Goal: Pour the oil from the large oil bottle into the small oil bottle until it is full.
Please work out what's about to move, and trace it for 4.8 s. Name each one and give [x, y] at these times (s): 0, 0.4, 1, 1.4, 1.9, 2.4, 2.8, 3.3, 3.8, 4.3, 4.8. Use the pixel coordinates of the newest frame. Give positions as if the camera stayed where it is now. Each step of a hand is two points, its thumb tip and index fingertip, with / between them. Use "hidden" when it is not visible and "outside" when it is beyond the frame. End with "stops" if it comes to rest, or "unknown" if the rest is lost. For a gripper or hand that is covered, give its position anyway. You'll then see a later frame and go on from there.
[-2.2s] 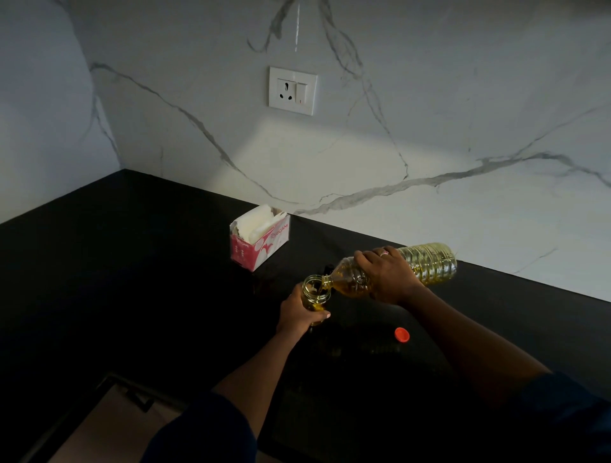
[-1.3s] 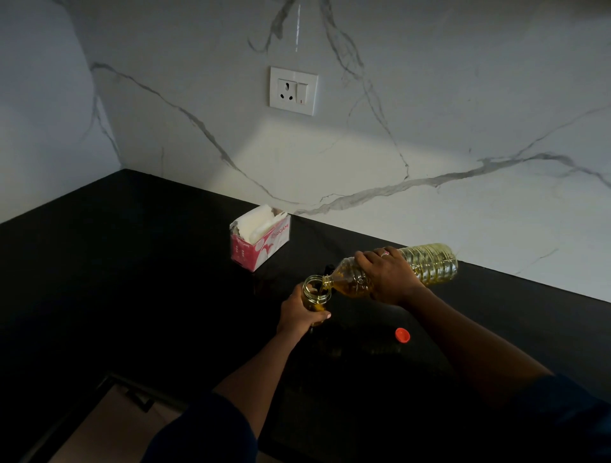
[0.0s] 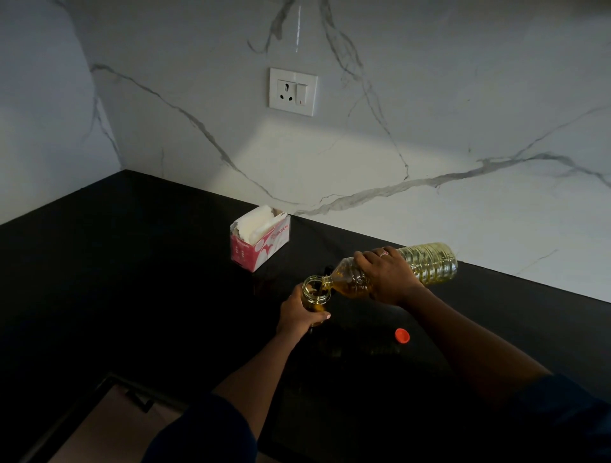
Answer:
right hand: [372, 303]/[362, 261] [373, 307]/[363, 262] [371, 302]/[361, 260] [370, 304]/[360, 261] [373, 306]/[362, 261] [370, 301]/[361, 259] [370, 305]/[361, 260] [365, 293]/[356, 252] [367, 300]/[359, 258] [368, 302]/[360, 259] [364, 292]/[355, 253]

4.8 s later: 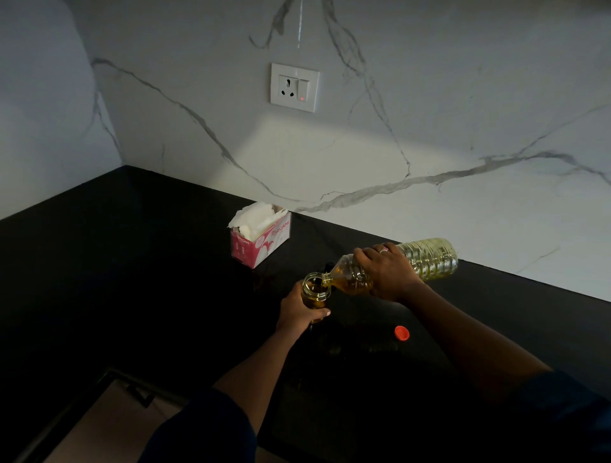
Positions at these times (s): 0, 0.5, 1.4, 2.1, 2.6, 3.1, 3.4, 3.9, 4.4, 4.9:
right hand: [364, 289]/[356, 250] [366, 292]/[358, 253] [367, 293]/[358, 252] [371, 304]/[363, 259] [366, 293]/[358, 252] [361, 286]/[354, 246] [371, 299]/[363, 257] stops

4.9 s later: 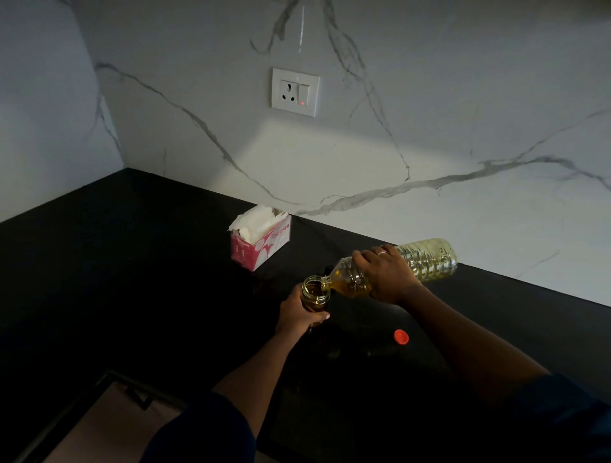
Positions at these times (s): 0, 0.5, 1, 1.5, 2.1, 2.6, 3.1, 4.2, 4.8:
right hand: [372, 305]/[362, 261] [372, 305]/[362, 261] [373, 304]/[362, 260] [370, 301]/[362, 259] [372, 302]/[362, 260] [364, 290]/[353, 251] [367, 295]/[356, 256] stops

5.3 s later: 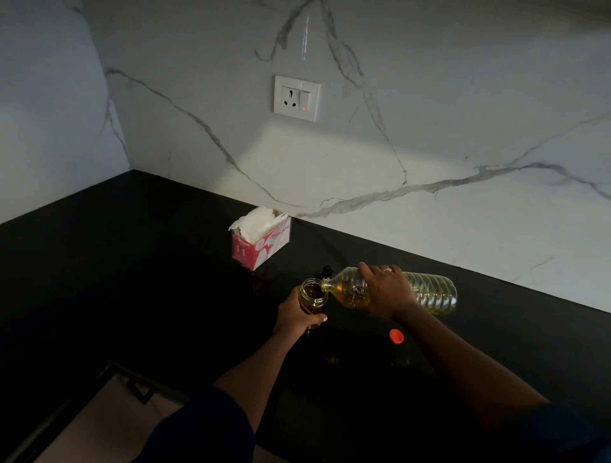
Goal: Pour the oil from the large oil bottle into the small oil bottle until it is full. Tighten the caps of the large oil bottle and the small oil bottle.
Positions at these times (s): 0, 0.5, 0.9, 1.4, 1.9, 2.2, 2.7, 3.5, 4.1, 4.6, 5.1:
large clear plastic oil bottle: [392, 290] [391, 294] [394, 293] [393, 295] [395, 277] [390, 271] stops
red bottle cap: [396, 336] [396, 336] [396, 336] [396, 336] [396, 336] [396, 336] [396, 336] [421, 305] [441, 280] [427, 216] [412, 219]
small glass oil bottle: [313, 303] [313, 303] [312, 303] [312, 303] [311, 303] [310, 303] [310, 303] [310, 290] stops
left hand: [327, 320]/[306, 290] [327, 319]/[307, 291] [326, 320]/[306, 292] [326, 320]/[305, 292] [325, 320]/[304, 292] [325, 320]/[302, 292] [325, 320]/[302, 291] [336, 305]/[292, 269] [364, 277]/[332, 243] [420, 258]/[384, 220] [421, 252]/[392, 222]
right hand: [360, 304]/[357, 260] [358, 309]/[358, 264] [362, 307]/[361, 263] [363, 308]/[363, 264] [371, 279]/[388, 245] [374, 266]/[402, 241] [375, 265]/[407, 248] [382, 340]/[397, 314] [424, 281]/[434, 283] [424, 221]/[432, 220] [408, 223]/[405, 210]

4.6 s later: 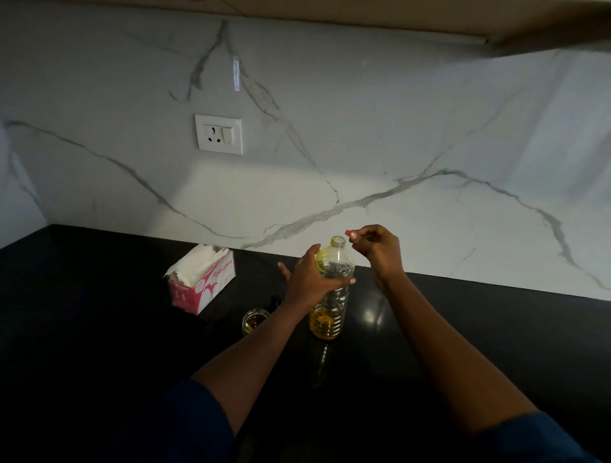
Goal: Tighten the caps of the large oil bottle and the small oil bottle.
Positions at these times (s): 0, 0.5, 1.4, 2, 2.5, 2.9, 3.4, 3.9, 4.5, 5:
large clear plastic oil bottle: [331, 289] [333, 289] [333, 290] [333, 289] [334, 290] [333, 288] [334, 285] [335, 283] [334, 277] [334, 277]
red bottle cap: [350, 233] [339, 237] [338, 238] [339, 237] [339, 239] [340, 237] stops
left hand: [353, 274]/[317, 241] [354, 267]/[325, 242] [352, 267]/[326, 243] [351, 270]/[327, 243] [349, 275]/[327, 243] [349, 275]/[327, 243] [351, 272]/[328, 241] [353, 272]/[327, 240] [320, 286]/[292, 251] [270, 331]/[249, 296]
right hand: [351, 238]/[356, 235] [338, 241]/[334, 229] [334, 243]/[333, 233] [339, 238]/[334, 229] [338, 241]/[333, 231] [337, 235]/[340, 224] [338, 238]/[338, 225] [340, 236]/[342, 227] [304, 222]/[311, 214] [268, 311]/[272, 284]

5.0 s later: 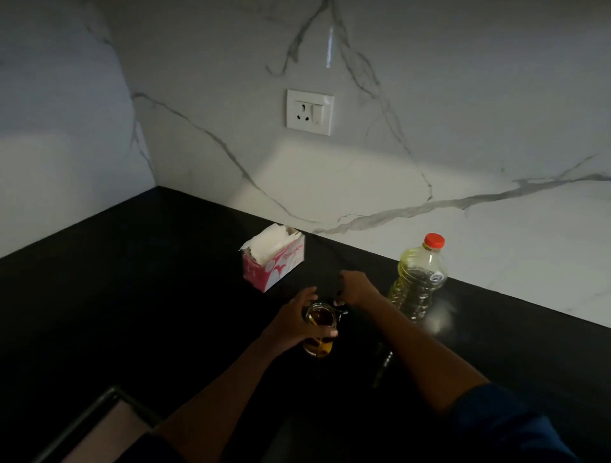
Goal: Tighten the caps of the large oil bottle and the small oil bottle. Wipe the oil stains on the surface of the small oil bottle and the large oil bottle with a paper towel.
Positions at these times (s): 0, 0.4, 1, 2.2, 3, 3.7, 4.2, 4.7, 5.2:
small glass oil bottle: [321, 329] [318, 320] [311, 337] [312, 340] [313, 340] [315, 331] [310, 326] [292, 316] [279, 294]
black spout cap: [341, 301] [338, 303] [316, 308] [317, 319] [321, 314] [318, 312] [310, 310] [299, 311] [299, 311]
left hand: [334, 332]/[316, 287] [331, 346]/[316, 304] [329, 347]/[318, 313] [328, 347]/[318, 313] [328, 348]/[318, 312] [329, 333]/[317, 313] [325, 335]/[305, 308] [315, 339]/[293, 308] [309, 332]/[297, 295]
right hand: [333, 307]/[341, 279] [334, 313]/[331, 293] [321, 325]/[305, 299] [328, 331]/[301, 319] [311, 345]/[308, 300] [301, 332]/[311, 302] [294, 326]/[305, 300] [293, 254]/[287, 246] [234, 249]/[248, 238]

